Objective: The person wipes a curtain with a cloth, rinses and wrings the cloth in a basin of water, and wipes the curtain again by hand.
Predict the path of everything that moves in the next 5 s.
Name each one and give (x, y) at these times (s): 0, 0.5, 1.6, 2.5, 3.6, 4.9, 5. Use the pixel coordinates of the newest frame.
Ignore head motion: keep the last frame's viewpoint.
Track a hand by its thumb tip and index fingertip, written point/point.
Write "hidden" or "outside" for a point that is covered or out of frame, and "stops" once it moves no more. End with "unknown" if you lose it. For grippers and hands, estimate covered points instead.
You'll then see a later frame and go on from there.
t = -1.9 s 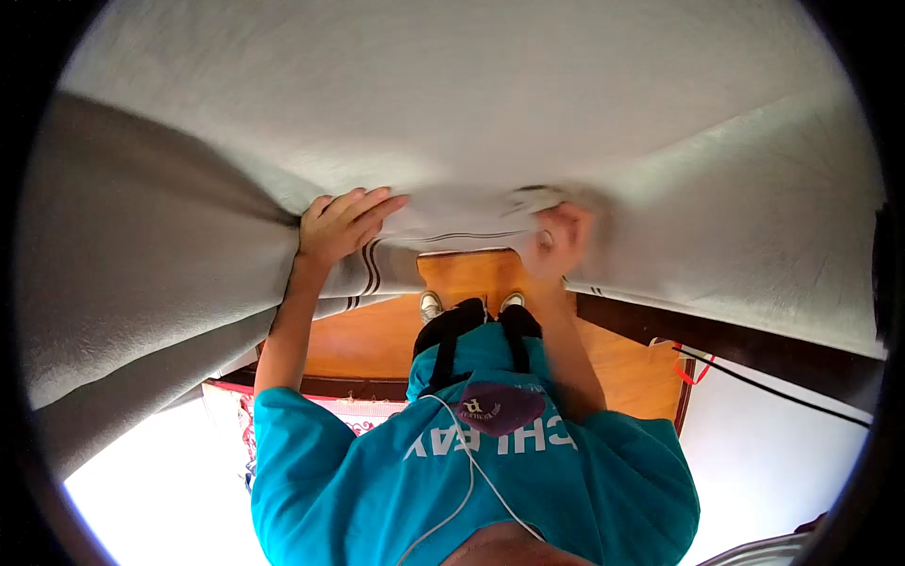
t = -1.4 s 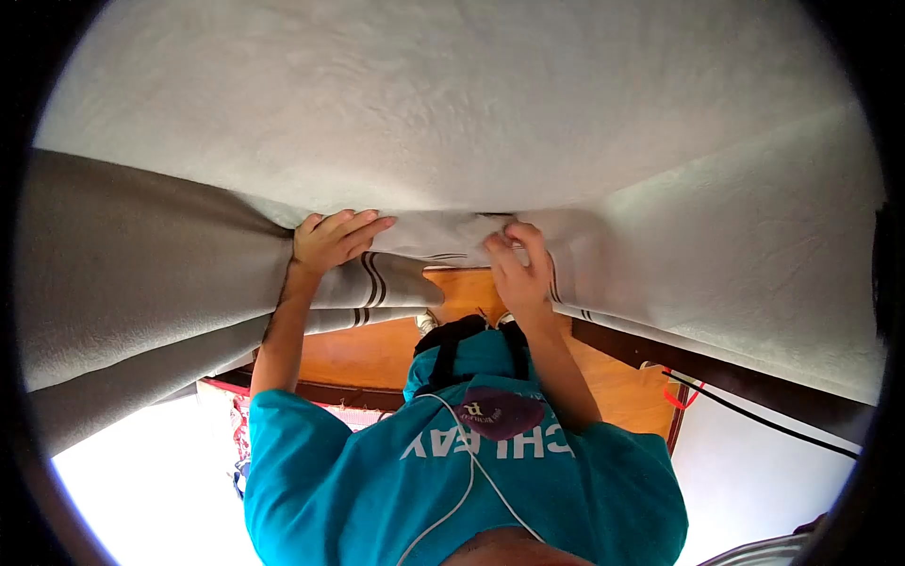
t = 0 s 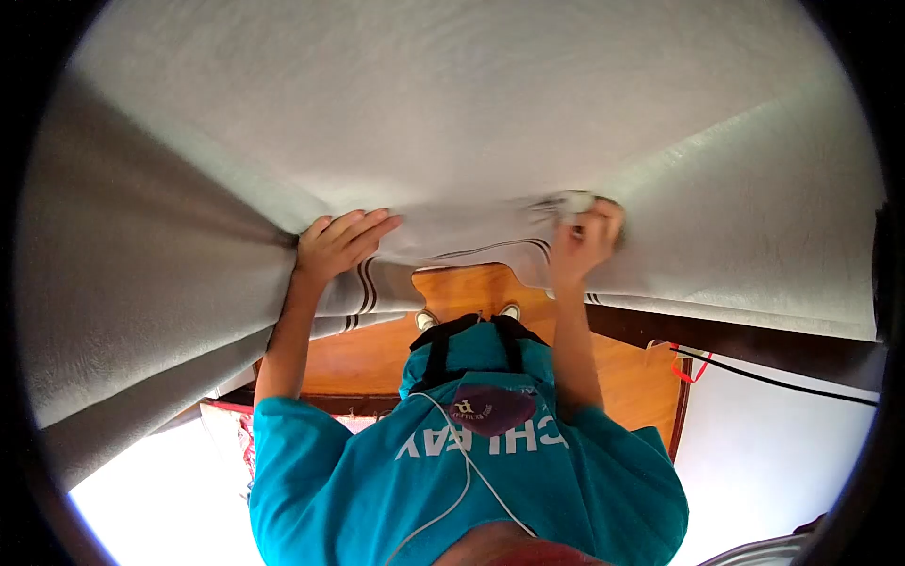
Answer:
small grey cloth: (566, 207) (577, 212) (502, 230) (487, 230) (442, 382) (572, 221) (537, 223)
grey curtain with brown stripes: (452, 156) (456, 162) (441, 165) (441, 161) (440, 194) (492, 169) (493, 168)
right hand: (557, 215)/(564, 218) (580, 218)/(587, 220) (508, 245)/(513, 239) (501, 251)/(494, 245) (485, 377)/(488, 379) (570, 234)/(576, 226) (544, 240)/(548, 231)

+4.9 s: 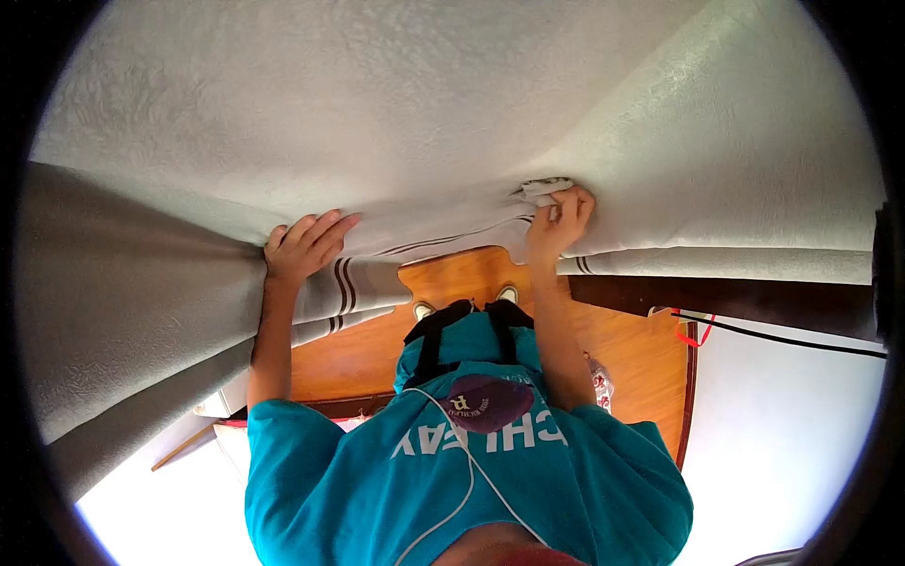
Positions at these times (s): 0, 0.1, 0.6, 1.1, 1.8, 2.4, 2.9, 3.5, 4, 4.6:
small grey cloth: (546, 191) (508, 198) (509, 190) (510, 182) (440, 215) (450, 213) (425, 220) (477, 195) (452, 211) (461, 214)
grey curtain with brown stripes: (452, 149) (453, 147) (418, 153) (378, 155) (401, 156) (400, 151) (397, 160) (376, 156) (411, 147) (412, 155)
left hand: (333, 231)/(354, 214) (332, 231)/(352, 215) (415, 284)/(447, 267) (337, 229)/(368, 197) (378, 228)/(383, 203) (370, 222)/(378, 198) (375, 231)/(391, 204) stops
right hand: (546, 205)/(551, 196) (518, 215)/(520, 205) (396, 242)/(399, 232) (518, 195)/(517, 186) (453, 228)/(446, 227) (457, 228)/(461, 216) (435, 235)/(437, 226) (496, 207)/(481, 203) (462, 229)/(460, 218) (466, 225)/(470, 218)

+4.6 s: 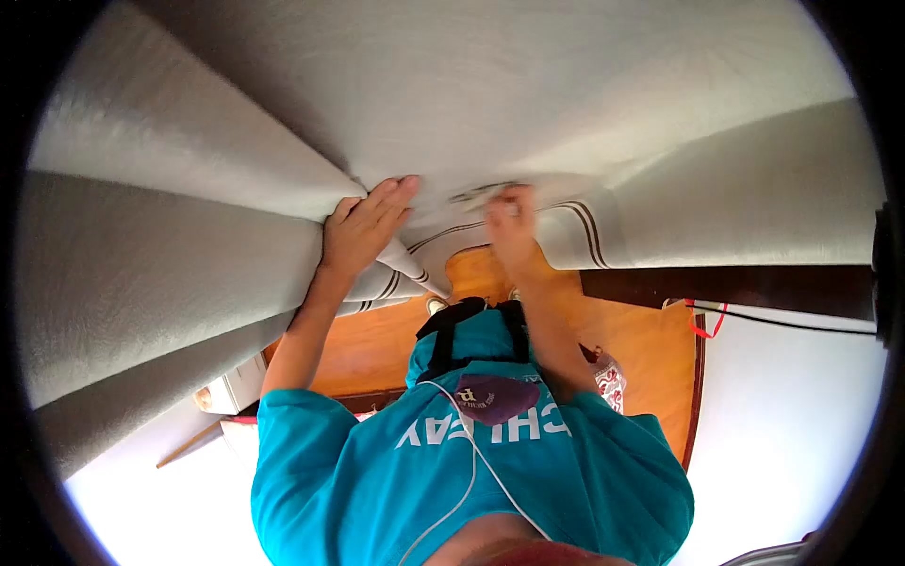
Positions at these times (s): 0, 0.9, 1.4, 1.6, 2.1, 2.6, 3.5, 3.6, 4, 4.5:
small grey cloth: (484, 197) (532, 184) (573, 170) (462, 183) (459, 196) (476, 209) (504, 267) (488, 285) (390, 344) (334, 346)
grey curtain with brown stripes: (438, 134) (418, 140) (417, 135) (440, 136) (454, 133) (457, 144) (420, 204) (432, 210) (493, 213) (668, 190)
left hand: (402, 209)/(411, 180) (406, 209)/(408, 181) (405, 209)/(407, 181) (406, 209)/(406, 183) (402, 209)/(407, 180) (400, 207)/(401, 178) (381, 278)/(413, 251) (380, 289)/(403, 266) (342, 340)/(342, 323) (336, 367)/(327, 354)
right hand: (488, 208)/(493, 201) (540, 201)/(543, 185) (578, 182)/(584, 169) (472, 196)/(461, 191) (478, 208)/(483, 199) (493, 219)/(490, 211) (522, 270)/(516, 261) (507, 288)/(499, 280) (408, 344)/(401, 336) (341, 348)/(336, 343)

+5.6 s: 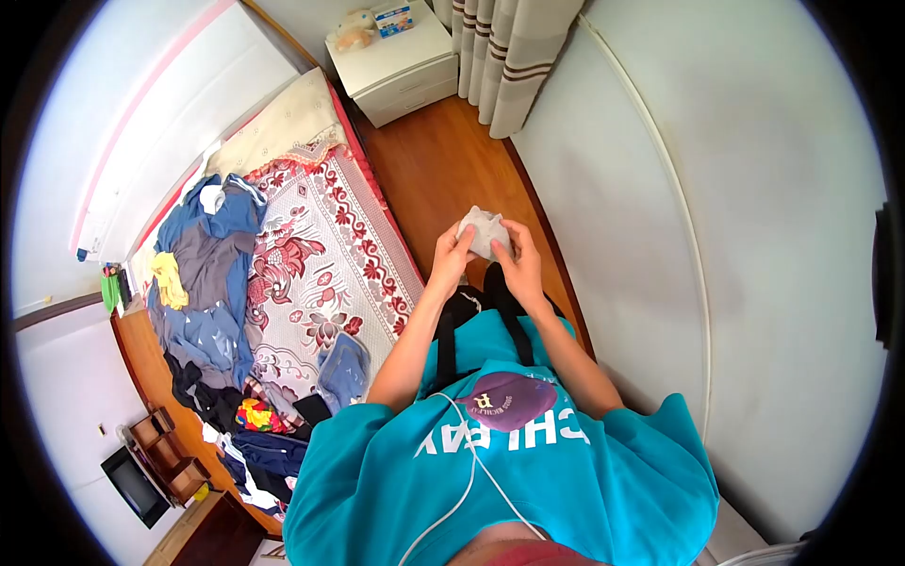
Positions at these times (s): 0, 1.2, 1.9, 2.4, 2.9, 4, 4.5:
small grey cloth: (484, 232) hidden hidden hidden hidden hidden (671, 452)
grey curtain with brown stripes: (509, 50) outside (672, 42) (744, 160) (754, 275) (732, 368) (736, 344)
left hand: (473, 225)/(484, 220) (559, 65)/(529, 19) (682, 211)/(659, 218) (727, 293)/(706, 290) (726, 377)/(705, 373) (699, 467)/(710, 454) (705, 430)/(706, 420)
right hand: (494, 242)/(503, 222) (521, 86)/(530, 82) (627, 241)/(632, 237) (670, 308)/(676, 305) (687, 385)/(692, 381) (672, 444)/(676, 443) (700, 446)/(708, 436)

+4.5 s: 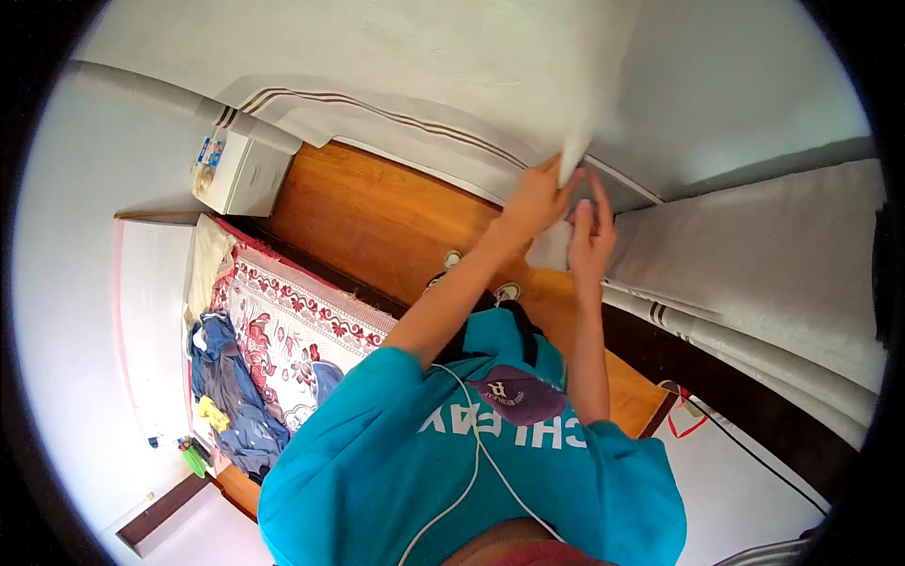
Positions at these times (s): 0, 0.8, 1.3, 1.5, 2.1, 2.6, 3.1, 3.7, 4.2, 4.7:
small grey cloth: (552, 246) (499, 221) (529, 236) (519, 229) (476, 209) (341, 171) (280, 154) (286, 79) (294, 15) (295, 19)
grey curtain with brown stripes: (382, 71) (393, 76) (418, 78) (403, 92) (407, 86) (328, 80) (351, 23) stops
left hand: (578, 175)/(571, 164) (497, 185)/(504, 167) (526, 209)/(537, 197) (518, 203)/(520, 199) (466, 216)/(470, 193) (338, 176)/(338, 160) (280, 140)/(277, 129) (274, 83)/(271, 67) (285, 30)/(276, 18) (286, 33)/(279, 22)
right hand: (594, 201)/(602, 179) (493, 181)/(514, 172) (545, 197)/(555, 203) (538, 191)/(546, 189) (501, 179)/(511, 186) (340, 175)/(350, 158) (287, 143)/(290, 118) (295, 90)/(299, 79) (302, 30)/(299, 17) (300, 35)/(296, 25)

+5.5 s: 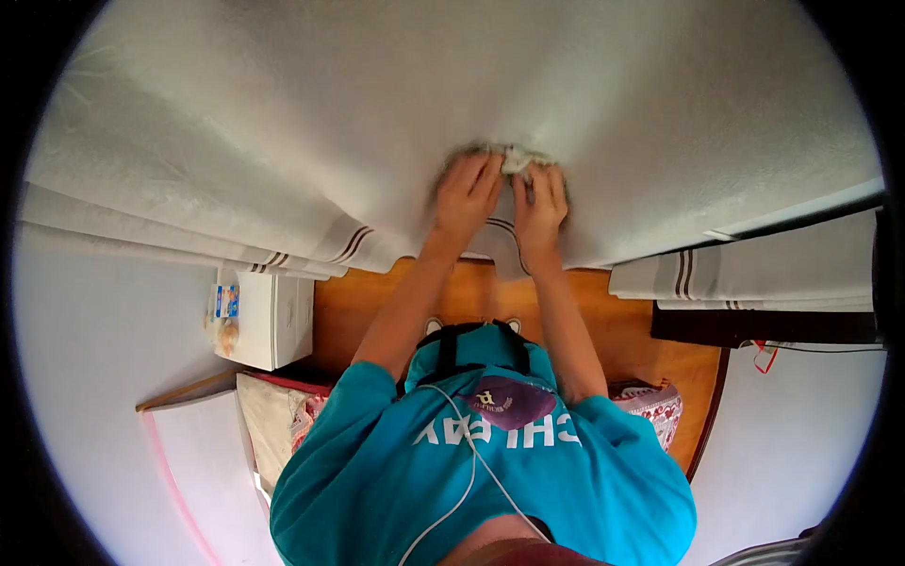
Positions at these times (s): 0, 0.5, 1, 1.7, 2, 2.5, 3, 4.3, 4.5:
small grey cloth: (516, 160) (573, 157) (602, 160) (609, 183) (617, 189) (614, 203) (635, 209) (671, 202) (652, 197)
left hand: (495, 172)/(497, 160) (552, 160)/(559, 151) (583, 163)/(591, 151) (592, 188)/(601, 181) (599, 197)/(606, 184) (593, 210)/(602, 199) (620, 209)/(625, 202) (655, 207)/(665, 200) (640, 201)/(649, 194)
right hand: (525, 174)/(529, 166) (569, 174)/(577, 168) (598, 178)/(609, 173) (601, 198)/(610, 199) (611, 201)/(620, 202) (613, 218)/(620, 217) (629, 216)/(638, 210) (667, 215)/(679, 214) (643, 210)/(653, 209)

